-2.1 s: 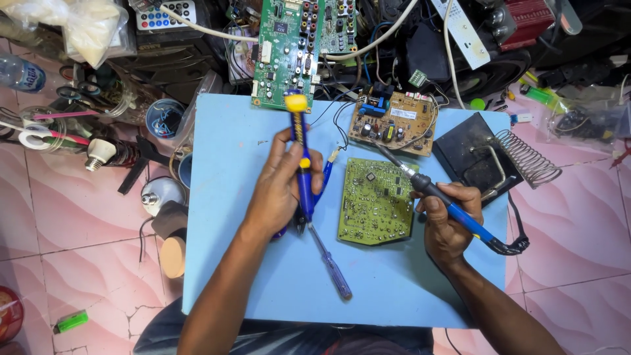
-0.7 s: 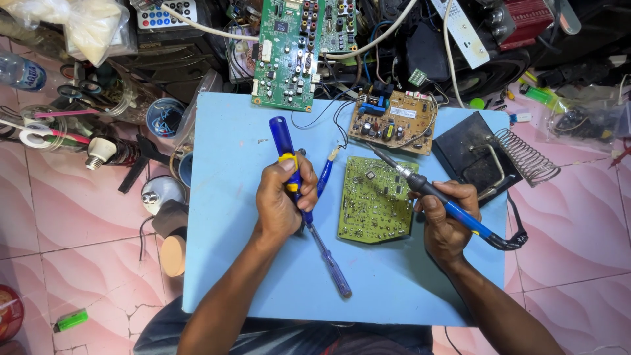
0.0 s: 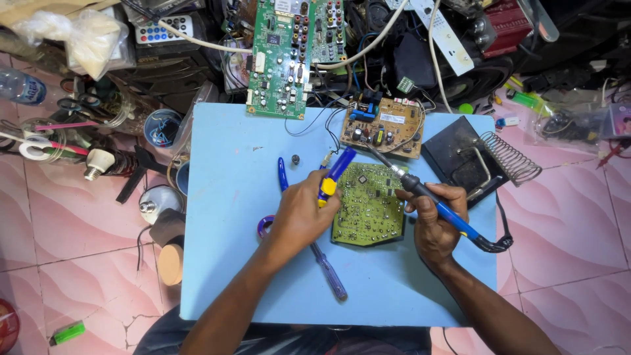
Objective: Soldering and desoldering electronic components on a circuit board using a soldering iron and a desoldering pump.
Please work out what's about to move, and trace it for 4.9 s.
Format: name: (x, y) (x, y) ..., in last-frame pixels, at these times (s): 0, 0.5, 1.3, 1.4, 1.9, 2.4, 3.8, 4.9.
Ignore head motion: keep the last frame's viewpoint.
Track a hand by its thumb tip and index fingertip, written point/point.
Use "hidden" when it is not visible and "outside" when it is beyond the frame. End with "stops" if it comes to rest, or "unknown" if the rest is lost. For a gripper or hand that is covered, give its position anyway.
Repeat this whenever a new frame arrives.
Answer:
blue and yellow desoldering pump: (328, 183) (322, 179) (310, 176) stops
blue-handled soldering iron: (440, 208) (440, 206) (427, 211) (428, 211) (425, 213) (424, 216) (419, 229) (426, 214)
right hand: (424, 196)/(428, 185) (435, 197)/(435, 185) (412, 204)/(419, 197) (414, 204)/(419, 198) (412, 205)/(415, 201) (409, 208)/(413, 203) (398, 221)/(410, 217) (413, 207)/(416, 201)

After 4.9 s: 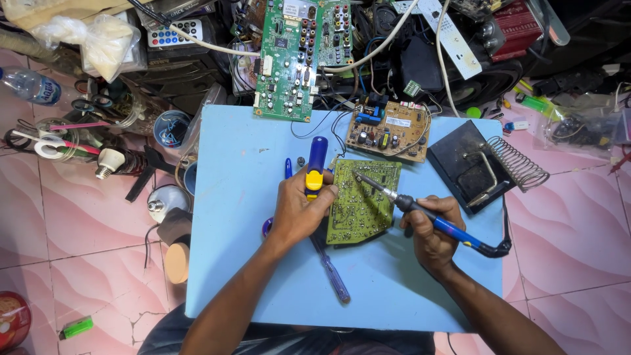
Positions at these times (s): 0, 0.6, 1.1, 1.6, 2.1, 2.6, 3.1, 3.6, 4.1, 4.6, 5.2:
blue-handled soldering iron: (430, 218) (435, 212) (434, 210) (431, 202) (428, 201) (429, 207) (429, 207) (428, 207) (427, 203) (426, 206) (417, 208)
olive-green circuit board: (362, 201) (363, 204) (363, 204) (363, 202) (362, 201) (362, 202) (361, 202) (361, 202) (361, 199) (360, 194) (355, 190)
left hand: (334, 188)/(334, 186) (335, 189)/(334, 187) (335, 189)/(333, 189) (334, 189)/(333, 189) (334, 188)/(332, 187) (332, 188)/(332, 187) (332, 188)/(332, 187) (334, 189)/(332, 186) (332, 186)/(330, 182) (331, 178)/(331, 172) (336, 183)/(328, 176)
right hand: (418, 210)/(421, 204) (425, 204)/(423, 199) (426, 201)/(423, 196) (426, 196)/(421, 191) (421, 196)/(419, 189) (418, 202)/(419, 195) (418, 202)/(418, 195) (417, 202)/(418, 195) (414, 201)/(414, 189) (407, 199)/(410, 190) (395, 200)/(401, 189)

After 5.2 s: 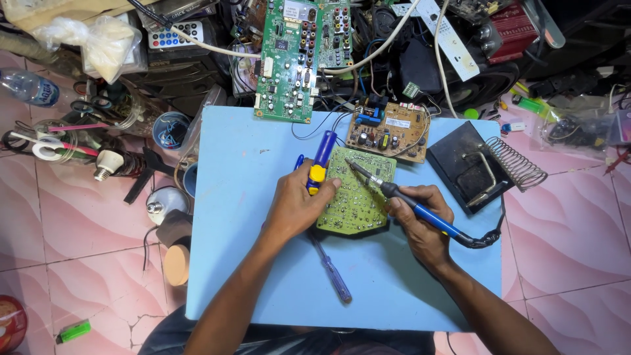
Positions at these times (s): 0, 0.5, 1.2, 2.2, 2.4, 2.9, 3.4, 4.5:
blue and yellow desoldering pump: (317, 173) (324, 177) (281, 150) (260, 168) (265, 169) (268, 175) (272, 181) (227, 163)
blue-handled soldering iron: (417, 208) (432, 205) (411, 209) (421, 173) (419, 180) (417, 184) (418, 184) (435, 185)
left hand: (336, 184)/(328, 177) (335, 198)/(330, 180) (300, 165)/(289, 152) (272, 161)/(271, 158) (276, 161)/(274, 160) (278, 167)/(277, 164) (281, 174)/(279, 172) (163, 178)/(242, 169)
right hand: (395, 201)/(401, 190) (414, 196)/(417, 188) (385, 201)/(389, 191) (395, 171)/(402, 165) (393, 177)/(400, 173) (392, 179)/(398, 175) (394, 178)/(398, 176) (417, 174)/(419, 173)

